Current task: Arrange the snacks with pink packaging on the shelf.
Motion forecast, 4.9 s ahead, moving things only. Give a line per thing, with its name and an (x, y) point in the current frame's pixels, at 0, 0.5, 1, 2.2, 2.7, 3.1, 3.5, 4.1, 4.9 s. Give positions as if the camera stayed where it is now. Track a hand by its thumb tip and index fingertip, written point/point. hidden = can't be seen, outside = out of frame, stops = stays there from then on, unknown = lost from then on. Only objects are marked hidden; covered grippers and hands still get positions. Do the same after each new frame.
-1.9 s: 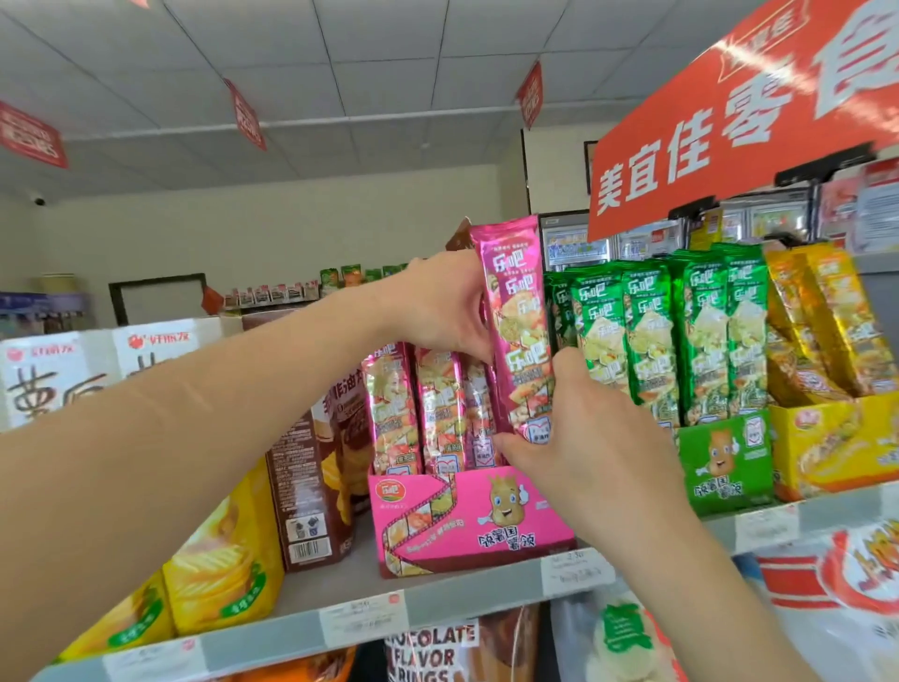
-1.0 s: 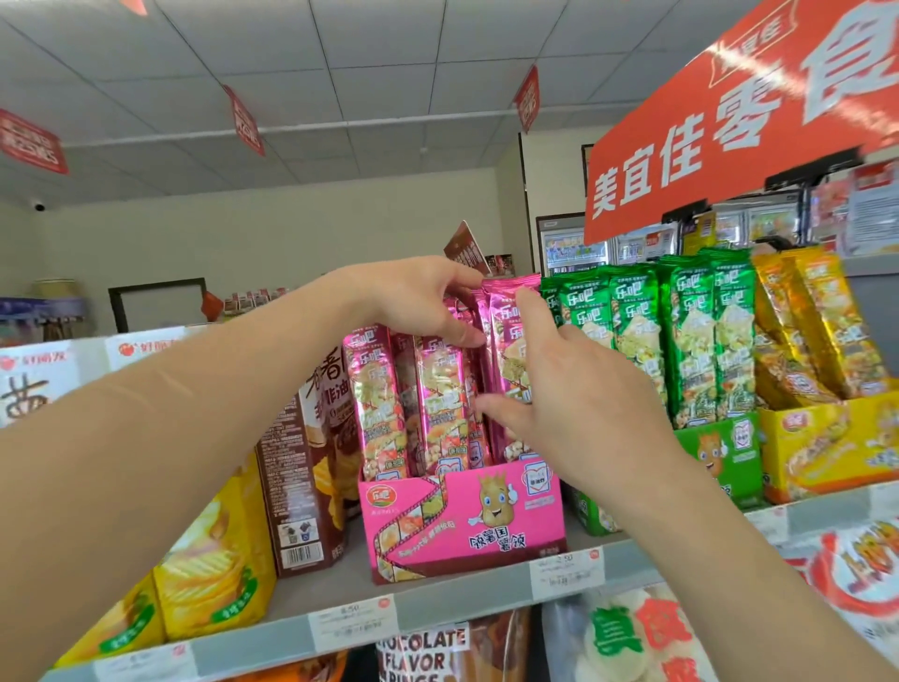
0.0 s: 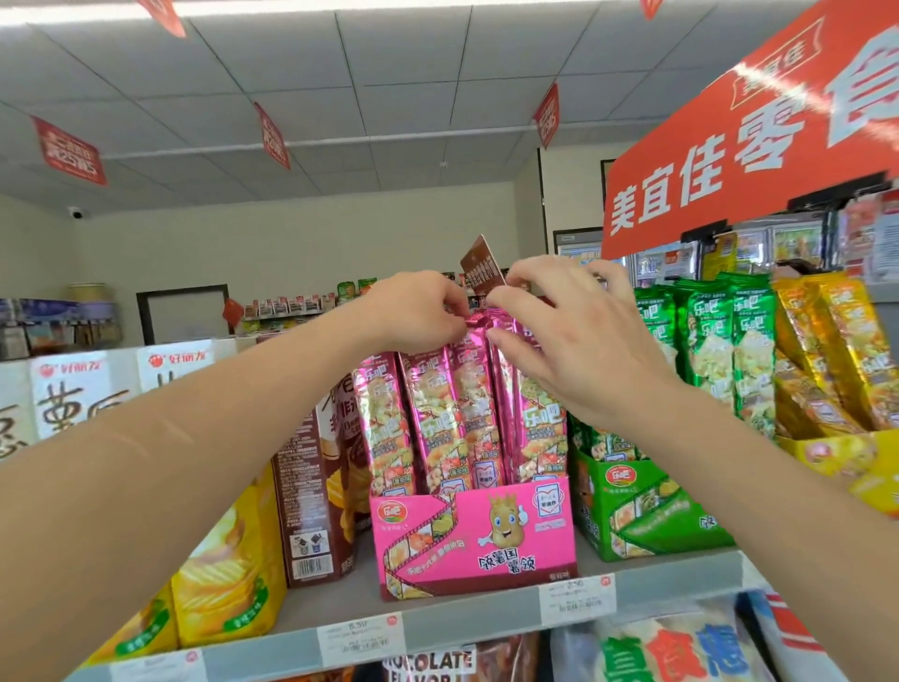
pink snack packet: (478, 415) (458, 308) (442, 252) outside outside outside (534, 681) (520, 681) (490, 619)
left hand: (467, 316)/(472, 317) (420, 175)/(423, 195) (356, 67)/(362, 91) (473, 478)/(522, 532) (430, 582)/(464, 605) (297, 585)/(340, 606) (387, 588)/(374, 587) (338, 570)/(396, 565) (552, 651)/(529, 602)
right hand: (496, 329)/(498, 305) (507, 328)/(505, 304) (537, 395)/(510, 288) outside outside outside outside/(626, 666) outside outside

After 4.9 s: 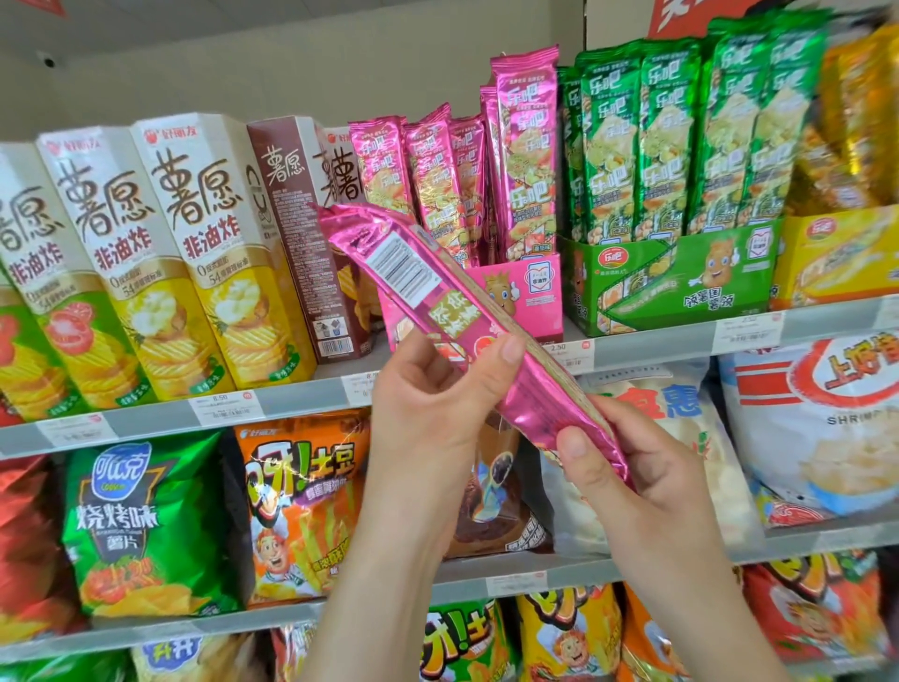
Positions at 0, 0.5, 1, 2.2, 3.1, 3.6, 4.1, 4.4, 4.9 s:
pink snack packet: (471, 335) (448, 318) (440, 302) (433, 277) (509, 326) (595, 354) (617, 257) (535, 61) outside
left hand: (518, 345)/(504, 321) (500, 322)/(438, 280) (503, 348)/(466, 294) (483, 359)/(451, 313) (527, 350)/(525, 337) (597, 451)/(596, 355) (609, 440)/(598, 372) (539, 275)/(489, 250) (454, 98)/(439, 95)
right hand: (567, 436)/(543, 397) (524, 480)/(509, 392) (518, 445)/(524, 387) (494, 443)/(491, 390) (604, 482)/(636, 483) (689, 345)/(686, 214) (647, 112)/(675, 28) outside outside

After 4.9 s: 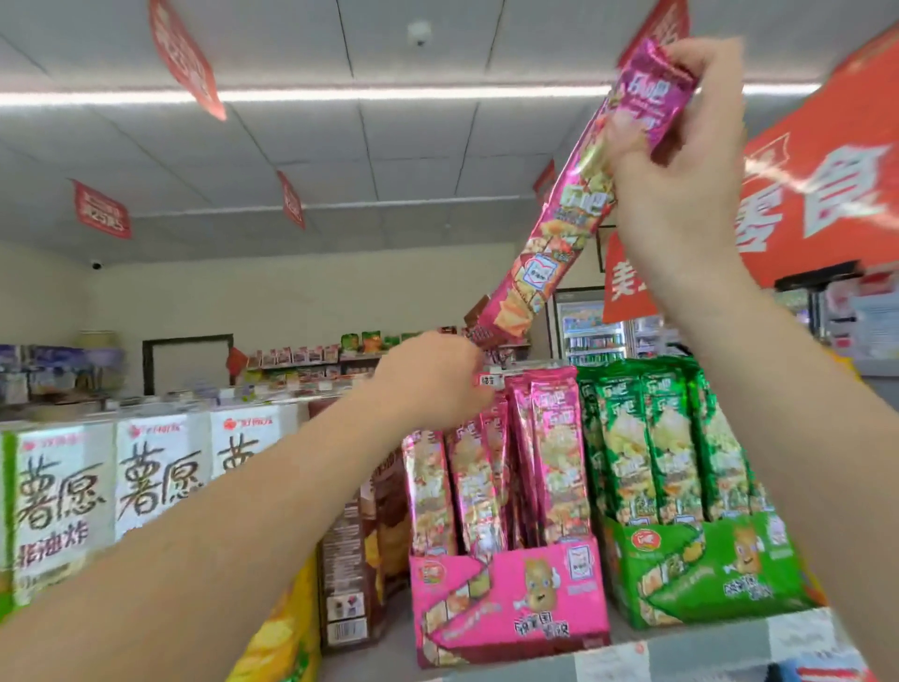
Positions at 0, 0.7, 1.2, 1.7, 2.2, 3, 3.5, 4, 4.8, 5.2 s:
pink snack packet: (579, 200) (504, 240) (496, 333) (521, 409) (514, 411) (511, 475) (514, 473) (525, 478) stops
pink snack packet: hidden hidden hidden hidden hidden (493, 353) (490, 391) (448, 260) (616, 308) (723, 458)
left hand: (489, 384)/(471, 374) (475, 395)/(471, 396) (476, 369)/(476, 377) (499, 410)/(496, 391) (490, 398)/(493, 395) (500, 352)/(489, 364) (484, 351)/(484, 367) (401, 173)/(400, 174) (608, 252)/(553, 164) (649, 280)/(673, 308)
right hand: (620, 125)/(652, 78) (534, 169)/(544, 137) (491, 261)/(484, 235) (518, 340)/(512, 309) (507, 332)/(503, 312) (494, 403)/(496, 398) (503, 399)/(492, 402) (490, 350)/(499, 328) (646, 401)/(607, 345) (779, 551)/(719, 520)

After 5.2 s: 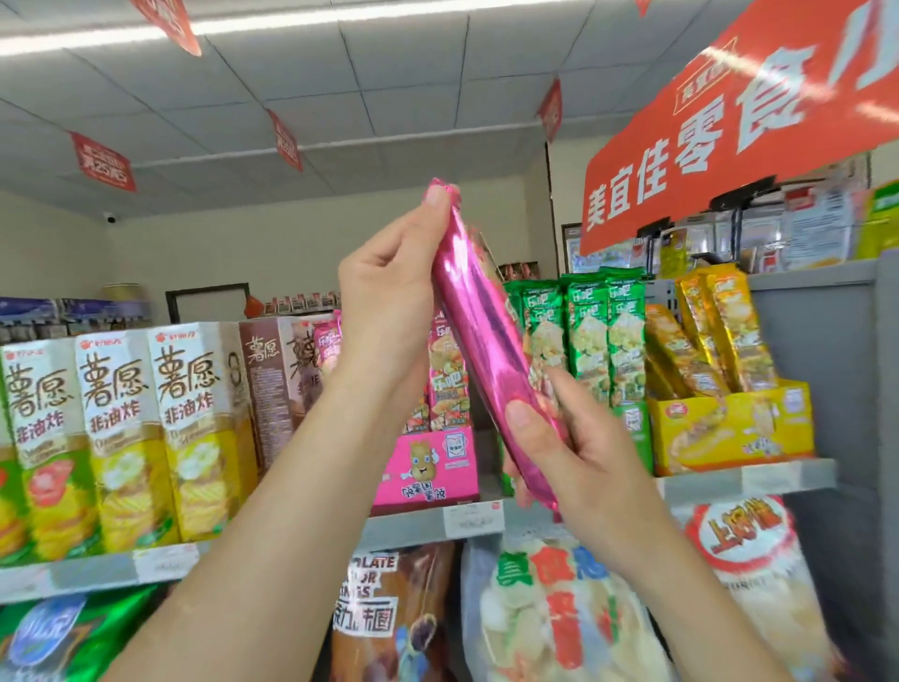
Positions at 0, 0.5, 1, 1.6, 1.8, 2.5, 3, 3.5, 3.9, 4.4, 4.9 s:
pink snack packet: (494, 345) (560, 420) (578, 423) (566, 434) (549, 438) (523, 474) (474, 407) (364, 176) (369, 278) (381, 377) (384, 378)
left hand: (448, 199)/(472, 224) (428, 240)/(484, 238) (512, 311)/(509, 305) (506, 305)/(515, 339) (536, 377)/(498, 353) (495, 415)/(500, 383) (413, 366)/(421, 330) (408, 331)/(405, 323) (393, 320)/(407, 320) (388, 342)/(395, 319) (390, 363)/(377, 297)
right hand: (508, 406)/(490, 391) (647, 517)/(585, 419) (648, 510)/(608, 432) (614, 626)/(600, 464) (579, 616)/(602, 462) (651, 541)/(580, 448) (447, 312)/(474, 222) (378, 36)/(400, 62) (351, 186)/(392, 183) (359, 295)/(394, 320) (368, 321)/(405, 331)

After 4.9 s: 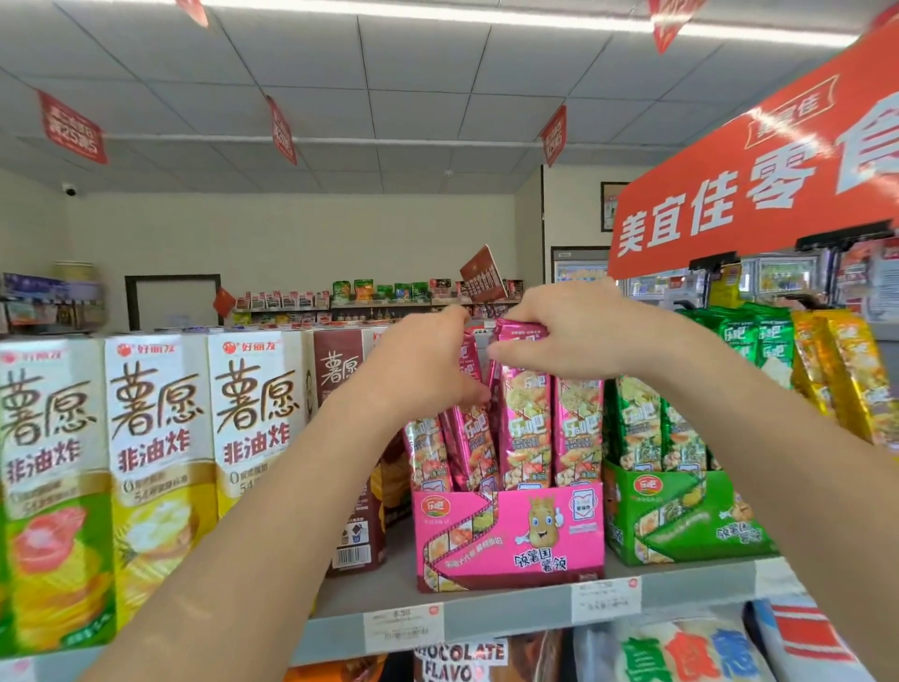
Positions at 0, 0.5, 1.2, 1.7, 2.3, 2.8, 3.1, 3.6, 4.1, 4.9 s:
pink snack packet: (525, 419) (536, 420) (504, 402) stops
pink snack packet: (471, 415) (468, 352) (438, 461) (460, 492) (463, 557) (574, 663) outside outside (510, 580) (464, 466)
left hand: (489, 393)/(468, 311) (471, 264)/(458, 192) (430, 296)/(421, 248) (424, 349)/(416, 351) (384, 363)/(398, 377) (529, 448)/(511, 434) (585, 488)/(540, 443) outside/(673, 671) (482, 545)/(512, 531) (536, 510)/(496, 435)
right hand: (481, 342)/(523, 357) (501, 344)/(520, 352) (481, 306)/(480, 275) (444, 611)/(472, 500) outside/(481, 649) outside outside outside outside outside/(544, 625)

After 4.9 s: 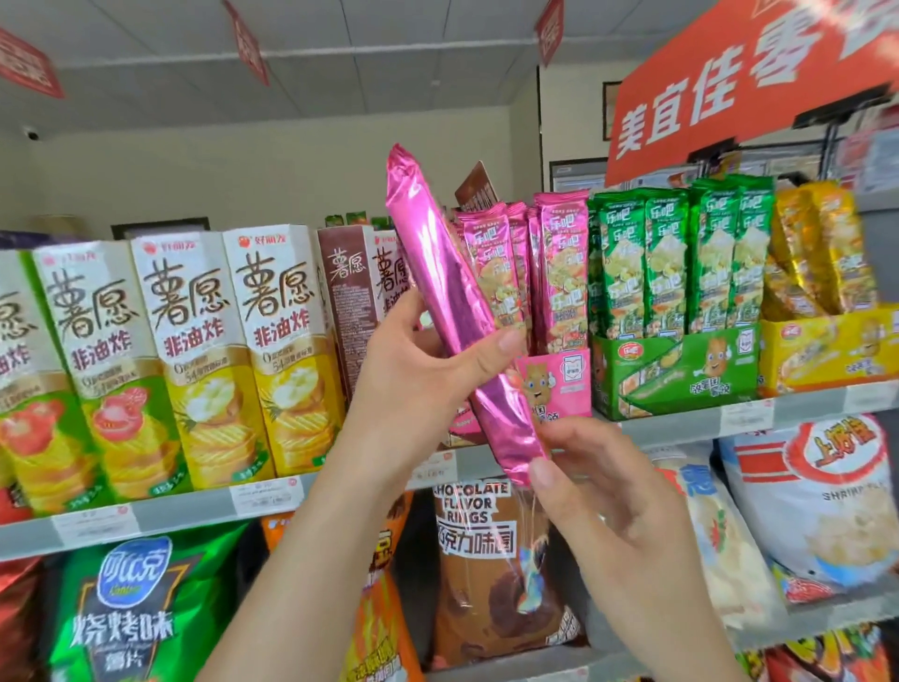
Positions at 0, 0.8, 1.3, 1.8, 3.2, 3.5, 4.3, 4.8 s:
pink snack packet: (464, 316) (560, 306) (563, 287) (582, 165) (521, 257) (523, 284) (520, 300) (528, 297)
pink snack packet: hidden hidden hidden hidden hidden hidden (469, 271) (451, 197)
pink cardboard display box: (541, 391) (497, 403) (510, 396) (494, 389) stops
left hand: (524, 341)/(491, 297) (471, 382)/(459, 363) (533, 357)/(523, 341) (517, 248)/(512, 215) (507, 225)/(503, 229) (488, 235)/(514, 220) (464, 241)/(467, 209) (460, 119)/(455, 96)
right hand: (527, 474)/(534, 432) (536, 305)/(568, 263) (543, 287)/(566, 236) (559, 196)/(631, 49) (507, 260)/(524, 148) (499, 292)/(511, 181) (498, 281)/(474, 212) (503, 264)/(489, 202)

